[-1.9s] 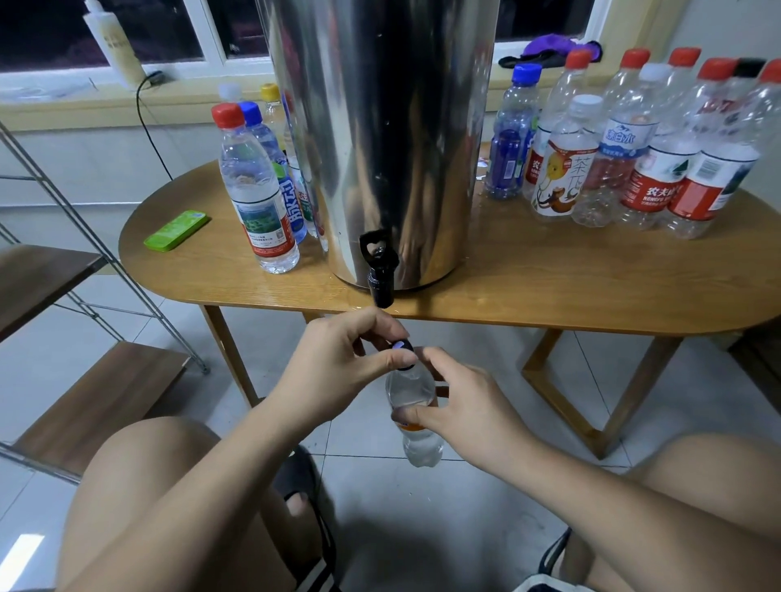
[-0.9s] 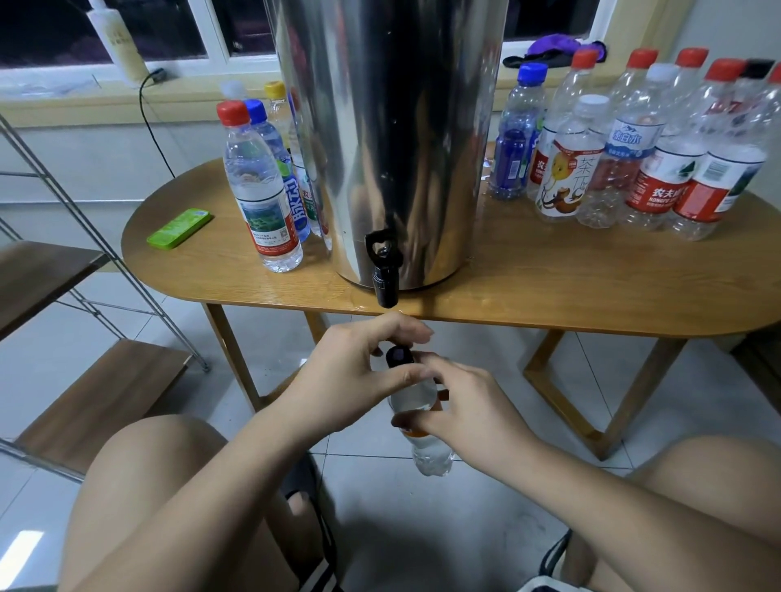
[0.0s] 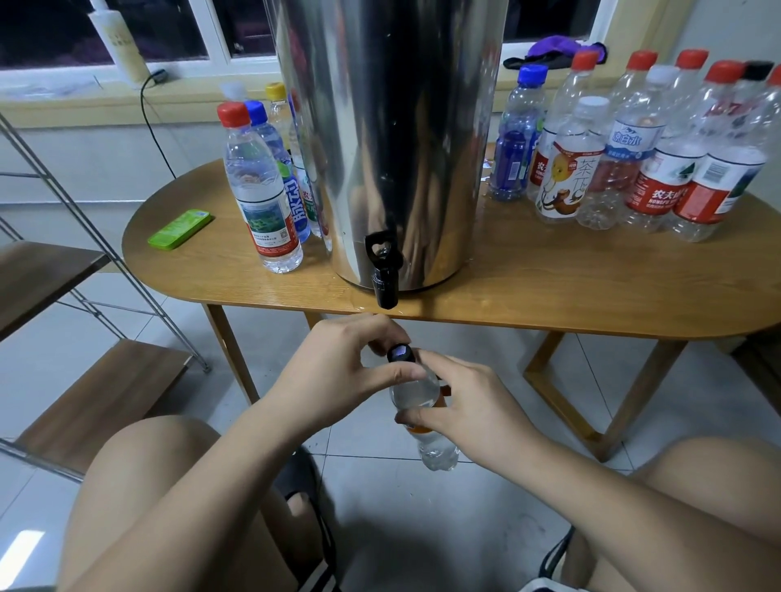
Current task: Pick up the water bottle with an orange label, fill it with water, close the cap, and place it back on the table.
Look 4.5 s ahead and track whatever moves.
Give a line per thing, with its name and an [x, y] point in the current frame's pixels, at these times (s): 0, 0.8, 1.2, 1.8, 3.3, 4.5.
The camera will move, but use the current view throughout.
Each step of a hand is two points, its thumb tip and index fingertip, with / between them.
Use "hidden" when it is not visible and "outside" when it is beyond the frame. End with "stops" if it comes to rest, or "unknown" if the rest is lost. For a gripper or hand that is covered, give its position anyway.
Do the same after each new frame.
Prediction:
clear bottle with orange label: [421, 409] [424, 406] [430, 400] [428, 400] [254, 207] [279, 183]
black bottle cap: [400, 354] [402, 357] [408, 359] [421, 332] [219, 111] [250, 93]
left hand: [419, 368]/[405, 349] [420, 368]/[403, 353] [402, 368]/[421, 354] [399, 362]/[401, 329] [284, 245]/[265, 224] [349, 313]/[341, 317]
right hand: [399, 416]/[399, 358] [402, 416]/[406, 372] [404, 413]/[407, 356] [411, 396]/[410, 343] [416, 375]/[414, 345] [509, 198]/[509, 187]

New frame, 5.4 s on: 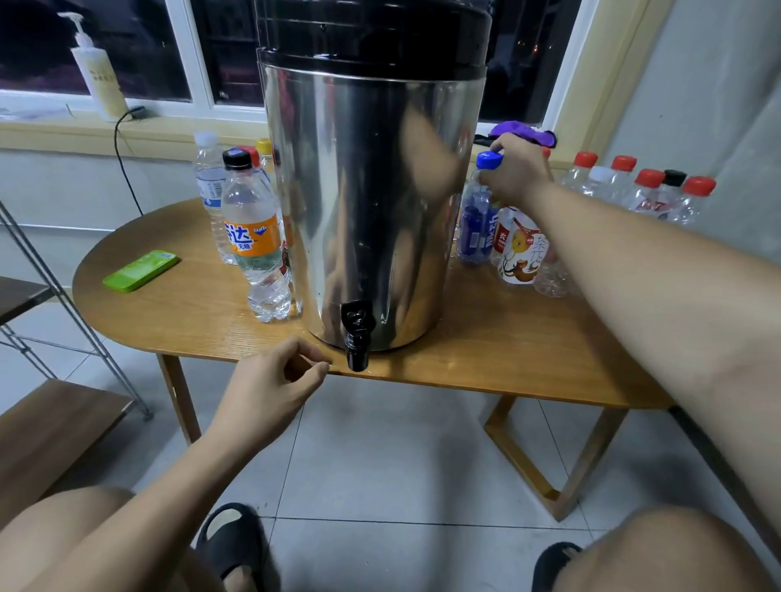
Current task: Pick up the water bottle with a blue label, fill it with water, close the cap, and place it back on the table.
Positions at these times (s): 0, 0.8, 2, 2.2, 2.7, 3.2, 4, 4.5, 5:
blue bottle with dark blue label: [478, 214] [477, 336] [399, 471] [412, 475] [404, 461] [398, 452] [383, 445] [378, 443] [369, 437]
blue bottle cap: [489, 160] [509, 249] [362, 394] [360, 421] [354, 415] [352, 417] [261, 344] hidden hidden
left hand: [326, 364]/[322, 367] [335, 375]/[328, 374] [362, 421]/[361, 393] [353, 433]/[368, 396] [355, 424]/[349, 407] [345, 436]/[355, 399] [278, 347]/[268, 328] [344, 331]/[345, 301] [354, 336]/[356, 326]
right hand: [481, 176]/[492, 157] [495, 269]/[506, 239] [374, 469]/[377, 416] [384, 488]/[384, 429] [377, 482]/[378, 408] [374, 476]/[383, 407] [359, 453]/[381, 401] [352, 449]/[376, 395] [347, 444]/[368, 385]

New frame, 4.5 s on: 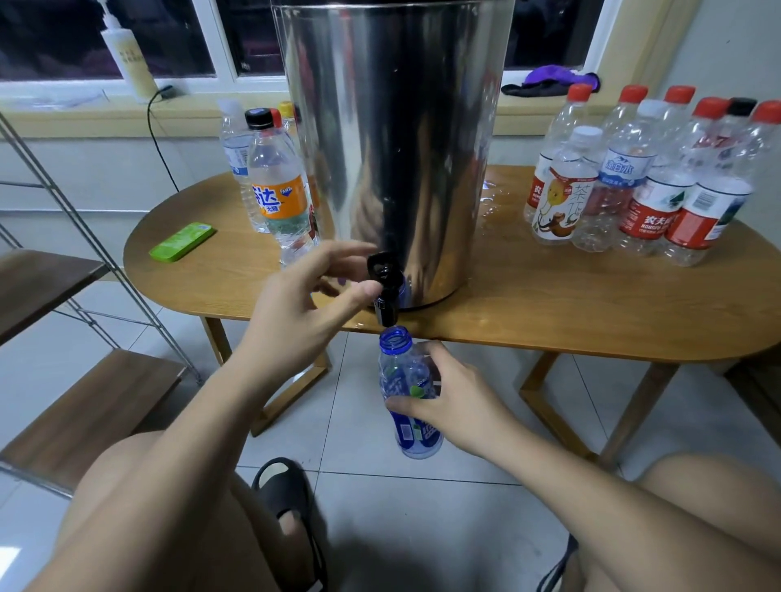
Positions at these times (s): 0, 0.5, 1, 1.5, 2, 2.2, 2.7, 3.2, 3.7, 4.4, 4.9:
left hand: [371, 285]/[371, 256] [382, 290]/[384, 280] [371, 282]/[384, 274] stops

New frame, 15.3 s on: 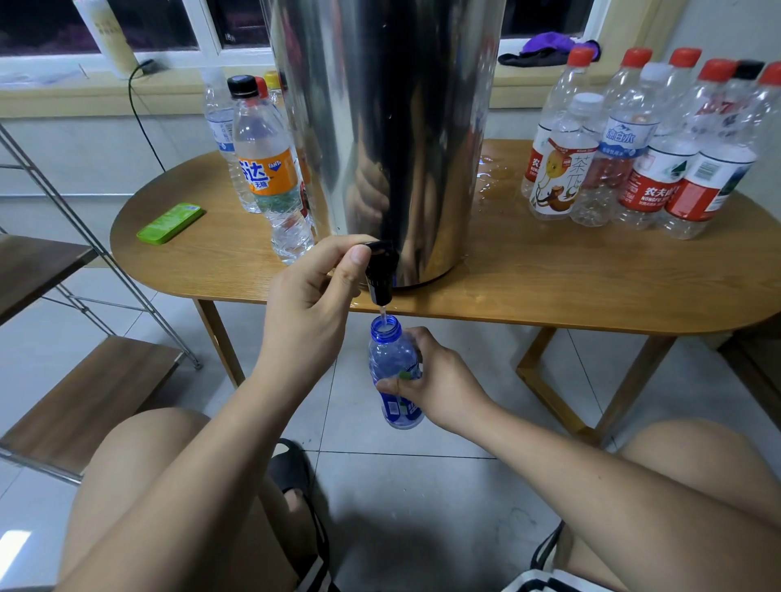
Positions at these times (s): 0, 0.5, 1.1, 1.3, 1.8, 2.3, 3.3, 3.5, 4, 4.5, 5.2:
blue bottle with dark blue label: [395, 372] [396, 372] [395, 372] [396, 372] [395, 372] [395, 373] [395, 373] [395, 373] [395, 373] [401, 377] [398, 398]
blue bottle cap: hidden hidden hidden hidden hidden hidden hidden hidden [287, 283] [300, 286] [375, 349]
left hand: [353, 252]/[373, 251] [352, 254]/[372, 251] [351, 253]/[371, 250] [351, 252]/[371, 250] [351, 253]/[371, 251] [352, 254]/[372, 251] [353, 254]/[373, 246] [346, 252]/[366, 238] [315, 277]/[307, 260] [314, 287]/[311, 272] [404, 366]/[374, 344]
right hand: [378, 382]/[399, 335] [378, 381]/[398, 336] [378, 383]/[398, 337] [377, 383]/[399, 337] [378, 382]/[398, 335] [377, 383]/[397, 337] [378, 384]/[398, 337] [378, 384]/[399, 340] [375, 384]/[397, 342] [382, 391]/[402, 338] [381, 418]/[394, 365]

